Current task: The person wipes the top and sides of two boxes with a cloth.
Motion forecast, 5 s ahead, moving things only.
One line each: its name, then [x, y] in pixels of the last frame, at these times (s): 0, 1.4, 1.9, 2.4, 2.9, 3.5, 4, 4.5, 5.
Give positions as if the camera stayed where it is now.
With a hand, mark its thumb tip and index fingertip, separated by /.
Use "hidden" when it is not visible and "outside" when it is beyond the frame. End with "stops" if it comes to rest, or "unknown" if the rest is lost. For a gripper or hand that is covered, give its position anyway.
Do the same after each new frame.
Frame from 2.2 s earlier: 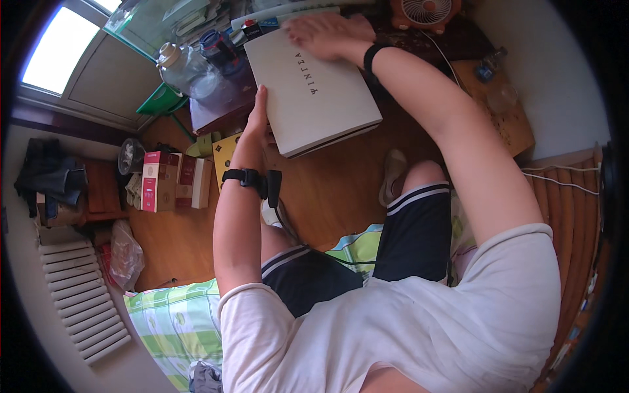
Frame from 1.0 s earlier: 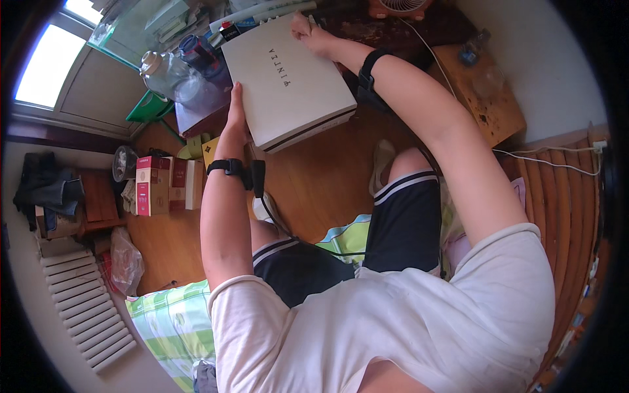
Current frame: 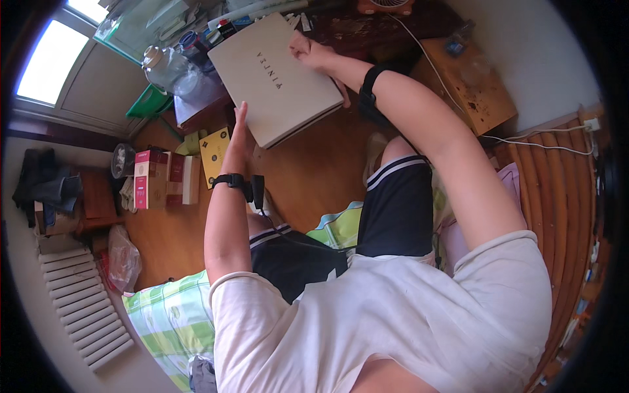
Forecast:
white box with dark stripe: [275, 79] [277, 76] [265, 72] [263, 72] [276, 63] [271, 60] [274, 58] [291, 49] [268, 57]
pink cloth: [299, 43] [295, 40] [295, 74] [306, 72] [303, 55] [305, 16] [306, 14] [269, 37] [314, 20]
left hand: [239, 102]/[258, 102] [235, 88]/[253, 96] [238, 86]/[257, 96] [239, 90]/[257, 96] [274, 70]/[231, 48] [255, 71]/[224, 25] [249, 77]/[215, 37] [254, 76]/[216, 37] [257, 76]/[214, 39]
right hand: [290, 56]/[293, 44] [287, 54]/[294, 40] [286, 114]/[260, 97] [299, 105]/[274, 82] [304, 14]/[296, 12] [253, 28]/[253, 2] [257, 37]/[248, 11] [228, 64]/[216, 38] [265, 32]/[263, 5]

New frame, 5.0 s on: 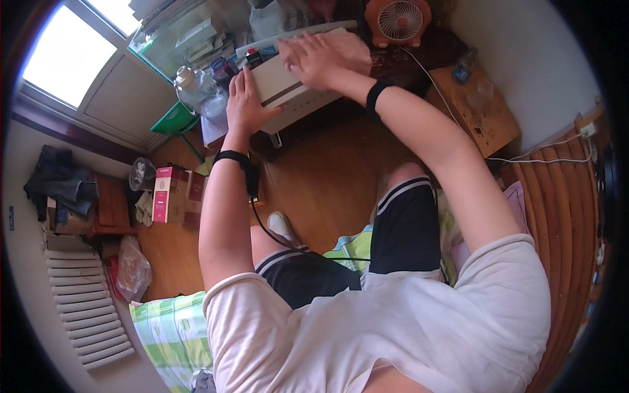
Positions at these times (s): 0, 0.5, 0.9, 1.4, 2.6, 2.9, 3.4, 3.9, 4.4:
white box with dark stripe: [293, 84] [293, 93] [290, 89] [291, 87] [293, 84] [282, 91] [310, 83] [295, 88] [314, 81]
pink cloth: [334, 51] [308, 56] [328, 50] [330, 50] [339, 48] [317, 55] [278, 75] [339, 53] [287, 71]
left hand: [282, 102]/[244, 64] [279, 102]/[245, 65] [279, 102]/[245, 64] [282, 102]/[247, 64] [275, 104]/[224, 75] [269, 113]/[219, 84] [264, 109]/[242, 79] [267, 113]/[234, 78] [266, 119]/[244, 83]
right hand: [290, 61]/[288, 35] [275, 78]/[264, 55] [289, 63]/[284, 38] [299, 67]/[285, 47] [318, 48]/[319, 23] [276, 70]/[269, 45] [242, 105]/[228, 83] [317, 60]/[310, 36] [248, 104]/[235, 78]

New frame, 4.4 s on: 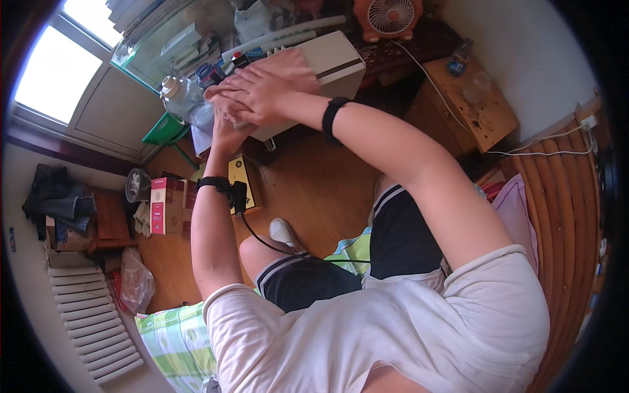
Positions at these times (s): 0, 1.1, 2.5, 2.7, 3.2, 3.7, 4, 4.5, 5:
white box with dark stripe: [305, 83] [300, 92] [255, 91] [254, 90] [257, 93] [252, 80] [262, 72] [251, 82] [254, 84]
pink cloth: [275, 75] [317, 60] [242, 41] [249, 40] [255, 45] [267, 27] [234, 55] [262, 29] [236, 58]
left hand: [257, 125]/[231, 90] [301, 95]/[288, 38] [235, 101]/[174, 67] [234, 104]/[180, 66] [234, 99]/[181, 66] [234, 104]/[179, 70] [231, 105]/[195, 71] [234, 104]/[179, 70] [240, 104]/[195, 68]
right hand: [237, 113]/[221, 86] [316, 76]/[305, 43] [227, 89]/[209, 41] [225, 64]/[213, 39] [210, 73]/[206, 42] [241, 43]/[244, 10] [195, 92]/[186, 60] [245, 42]/[247, 10] [207, 86]/[203, 52]

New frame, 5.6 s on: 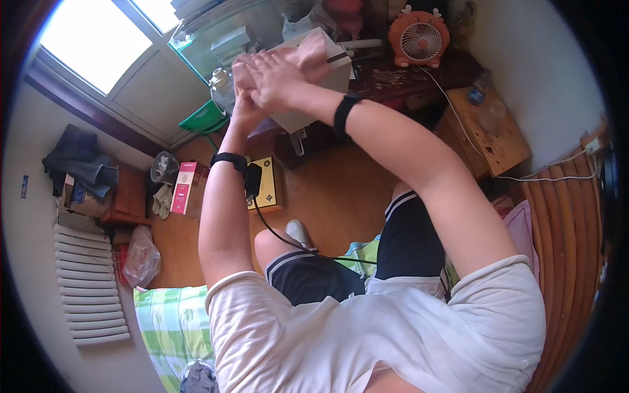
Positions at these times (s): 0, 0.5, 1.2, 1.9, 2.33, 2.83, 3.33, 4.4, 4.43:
white box with dark stripe: [303, 86] [294, 88] [293, 91] [301, 94] [305, 99] [297, 86] [305, 83] [336, 80] [336, 79]
pink cloth: [293, 59] [305, 47] [313, 52] [308, 52] [298, 56] [317, 48] [315, 38] [323, 44] [322, 44]
left hand: [276, 102]/[252, 64] [280, 100]/[236, 62] [279, 102]/[236, 64] [285, 105]/[246, 67] [280, 100]/[241, 65] [280, 105]/[236, 68] [299, 97]/[262, 39] [321, 94]/[282, 50] [319, 94]/[279, 51]
right hand: [255, 84]/[255, 52] [298, 57]/[294, 35] [295, 75]/[281, 54] [277, 71]/[274, 45] [255, 87]/[245, 60] [294, 59]/[287, 37] [315, 46]/[316, 26] [318, 46]/[314, 36] [316, 47]/[311, 38]

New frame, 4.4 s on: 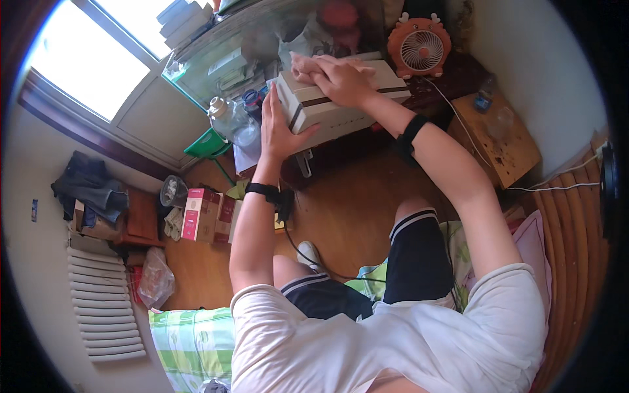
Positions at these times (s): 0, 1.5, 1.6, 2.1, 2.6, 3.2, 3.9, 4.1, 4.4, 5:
white box with dark stripe: [334, 104] [315, 120] [316, 119] [324, 116] [320, 122] [317, 118] [315, 124] [316, 120] [325, 117] [316, 126]
pink cloth: [316, 67] [344, 83] [347, 80] [310, 99] [323, 95] [345, 77] [318, 92] [345, 81] [306, 100] [331, 93]
left hand: [318, 121]/[272, 79] [294, 149]/[250, 117] [294, 145]/[251, 113] [292, 145]/[250, 114] [292, 144]/[250, 112] [295, 143]/[251, 110] [291, 150]/[248, 118] stops
right hand: [310, 71]/[305, 61] [314, 96]/[304, 81] [325, 87]/[322, 64] [281, 120]/[270, 100] [293, 108]/[289, 86] [321, 84]/[318, 62] [291, 110]/[282, 91] [316, 89]/[315, 68] [276, 120]/[272, 96] [309, 122]/[292, 107]

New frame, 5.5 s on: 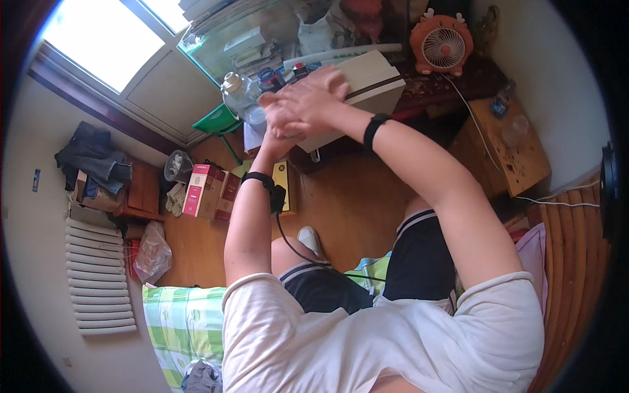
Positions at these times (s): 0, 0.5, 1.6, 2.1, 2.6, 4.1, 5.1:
white box with dark stripe: [339, 102] [342, 102] [341, 103] [333, 105] [338, 105] [312, 118] [323, 109]
pink cloth: [310, 92] [306, 95] [320, 92] [368, 69] [360, 72] [348, 77] [363, 70]
left hand: [303, 146]/[299, 109] [306, 137]/[300, 111] [303, 138]/[287, 99] [309, 134]/[275, 96] [328, 128]/[309, 74] [316, 122]/[300, 76] [344, 115]/[321, 67]
right hand: [286, 125]/[277, 101] [278, 130]/[268, 113] [291, 120]/[279, 96] [351, 81]/[344, 57] [347, 84]/[343, 59] [321, 110]/[311, 95] [370, 64]/[370, 67]

